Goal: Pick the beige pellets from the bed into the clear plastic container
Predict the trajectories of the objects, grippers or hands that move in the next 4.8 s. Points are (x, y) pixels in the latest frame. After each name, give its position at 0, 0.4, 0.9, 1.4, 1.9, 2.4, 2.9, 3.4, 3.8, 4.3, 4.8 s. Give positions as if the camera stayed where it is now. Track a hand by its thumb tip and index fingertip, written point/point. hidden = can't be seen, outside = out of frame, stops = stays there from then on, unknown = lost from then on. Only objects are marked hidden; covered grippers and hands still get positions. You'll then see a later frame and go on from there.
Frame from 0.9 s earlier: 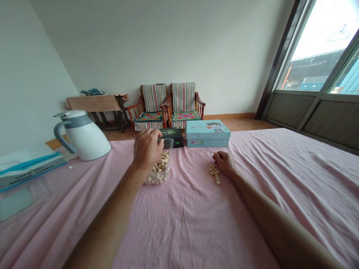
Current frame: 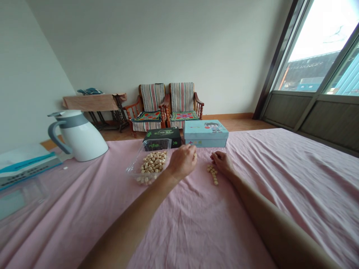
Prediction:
beige pellet: hidden hidden (213, 167) (156, 143) hidden hidden hidden hidden hidden hidden hidden
beige pellet: (216, 183) (216, 183) (216, 183) (216, 183) (216, 183) (211, 177) (205, 170) (200, 164) hidden hidden hidden
left hand: (194, 155)/(194, 156) (185, 149)/(186, 149) (209, 171)/(213, 171) (161, 142)/(163, 140) (214, 184)/(219, 184) (211, 188)/(214, 189) (219, 192)/(226, 190) (199, 166)/(203, 167) (181, 149)/(184, 148) (214, 181)/(217, 178) (213, 177)/(216, 178)

